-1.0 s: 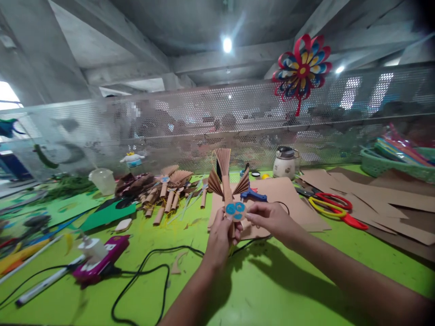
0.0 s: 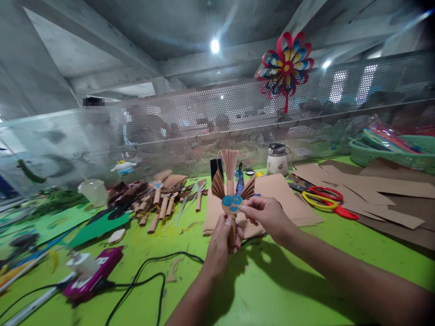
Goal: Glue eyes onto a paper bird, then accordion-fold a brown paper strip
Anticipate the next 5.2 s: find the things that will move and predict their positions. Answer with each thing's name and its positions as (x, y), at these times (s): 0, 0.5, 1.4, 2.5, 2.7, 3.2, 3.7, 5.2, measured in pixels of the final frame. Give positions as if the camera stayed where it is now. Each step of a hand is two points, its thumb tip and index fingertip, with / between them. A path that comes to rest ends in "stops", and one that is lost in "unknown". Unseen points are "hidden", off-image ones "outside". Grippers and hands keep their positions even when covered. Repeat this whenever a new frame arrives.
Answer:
brown paper bird with blue eyes: (231, 199) (232, 200) (232, 202) (231, 203) (231, 203) (231, 203) (231, 203) (196, 202)
left hand: (231, 217)/(238, 219) (232, 217)/(238, 225) (230, 214)/(234, 228) (231, 214)/(235, 227) (230, 214)/(235, 227) (229, 215)/(234, 228) (228, 214)/(234, 228) (206, 210)/(207, 214)
right hand: (239, 207)/(245, 214) (239, 208)/(245, 215) (238, 211)/(244, 221) (238, 211)/(241, 221) (237, 211)/(240, 222) (237, 212)/(239, 223) (237, 212)/(241, 224) (237, 223)/(242, 233)

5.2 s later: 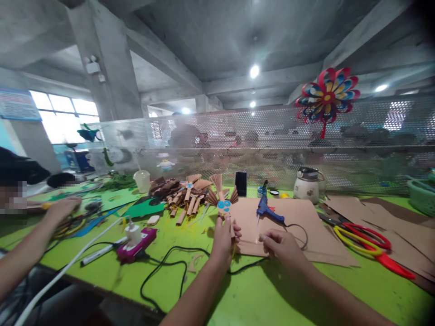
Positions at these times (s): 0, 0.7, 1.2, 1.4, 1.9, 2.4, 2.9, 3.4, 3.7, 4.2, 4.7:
brown paper bird with blue eyes: (224, 206) (246, 208) (243, 208) (240, 206) (240, 205) (241, 206) (240, 206) (243, 208) (241, 208) (231, 204) (223, 202)
left hand: (231, 214)/(231, 219) (252, 224)/(252, 223) (247, 219)/(248, 216) (245, 217)/(246, 213) (241, 215)/(245, 212) (242, 217)/(245, 214) (241, 216)/(245, 215) (243, 218)/(249, 217) (245, 220)/(246, 218) (237, 213)/(237, 214) (230, 209)/(230, 210)
right hand: (259, 234)/(262, 245) (250, 243)/(245, 243) (245, 252)/(247, 262) (244, 256)/(246, 265) (256, 235)/(250, 225) (250, 245)/(246, 236) (248, 255)/(247, 256) (248, 250)/(247, 268) (238, 276)/(240, 287) (244, 260)/(249, 284) (248, 267)/(258, 282)

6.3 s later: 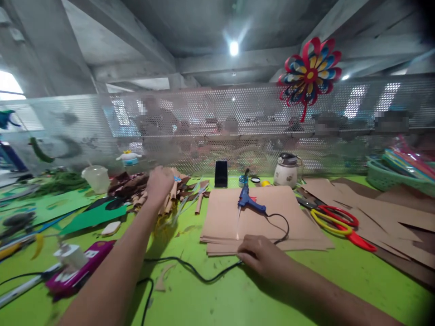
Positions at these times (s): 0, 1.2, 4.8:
wide brown paper strip: (394, 213) (394, 213) (421, 234)
left hand: (173, 172)/(166, 168) (214, 218)/(209, 228) (241, 231)/(238, 237)
right hand: (239, 254)/(239, 260) (321, 209)/(319, 219) outside

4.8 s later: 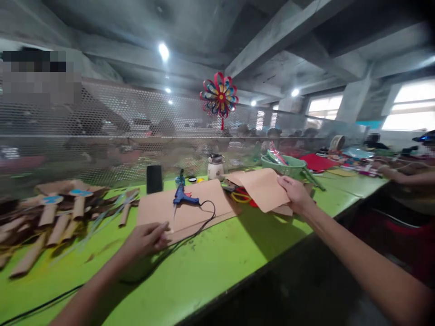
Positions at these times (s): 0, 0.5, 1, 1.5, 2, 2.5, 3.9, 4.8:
wide brown paper strip: (262, 187) (200, 275) (201, 267) (203, 263) (198, 280) (202, 278) (212, 307) (215, 312)
left hand: (171, 224)/(170, 233) (179, 214)/(189, 219) (182, 221)/(186, 214) (188, 226)/(191, 217) (183, 225)/(187, 221) (191, 230)/(192, 223) (195, 247)/(197, 249) (193, 250)/(193, 252)
right hand: (277, 177)/(275, 183) (229, 291)/(240, 295) outside (214, 201)/(217, 206) (203, 222)/(212, 226) (205, 226)/(203, 225) (203, 245)/(203, 247) (206, 246)/(206, 247)

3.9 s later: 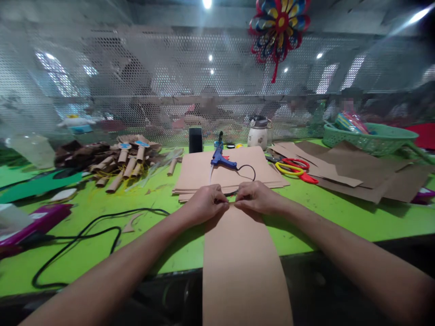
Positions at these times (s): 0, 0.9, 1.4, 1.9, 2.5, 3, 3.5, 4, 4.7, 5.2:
wide brown paper strip: (242, 263) (244, 267) (244, 270) (244, 270) (244, 270) (242, 273) (242, 273) (243, 277) (248, 285) (249, 278)
left hand: (228, 204)/(230, 207) (226, 207)/(226, 209) (232, 207)/(227, 207) (227, 206)/(225, 209) (215, 209)/(214, 213) (215, 207)/(217, 211) (224, 206)/(223, 209) (213, 209)/(214, 213) (239, 195)/(226, 210) (243, 211)/(232, 219)
right hand: (237, 205)/(236, 206) (240, 207)/(240, 207) (233, 208)/(235, 208) (243, 205)/(243, 208) (253, 205)/(253, 208) (253, 205)/(253, 209) (235, 205)/(235, 206) (258, 207)/(258, 211) (259, 206)/(259, 211) (265, 205)/(249, 195)

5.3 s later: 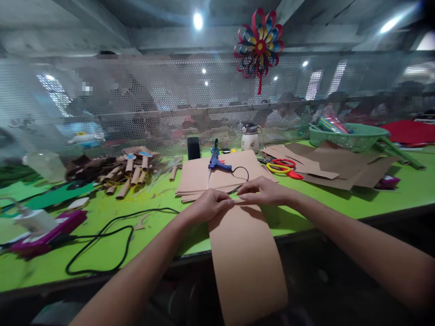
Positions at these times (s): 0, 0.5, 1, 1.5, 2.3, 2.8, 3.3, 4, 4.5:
left hand: (236, 203)/(230, 212) (238, 203)/(228, 214) (229, 208)/(221, 217) (229, 210)/(224, 214) (239, 206)/(228, 212) (231, 206)/(222, 212) unknown
right hand: (245, 199)/(240, 200) (241, 202)/(246, 208) (245, 201)/(252, 206) (243, 207)/(244, 208) (240, 205)/(246, 209) (243, 202)/(254, 207) (248, 197)/(246, 200) (245, 202)/(245, 201) (257, 185)/(242, 176)

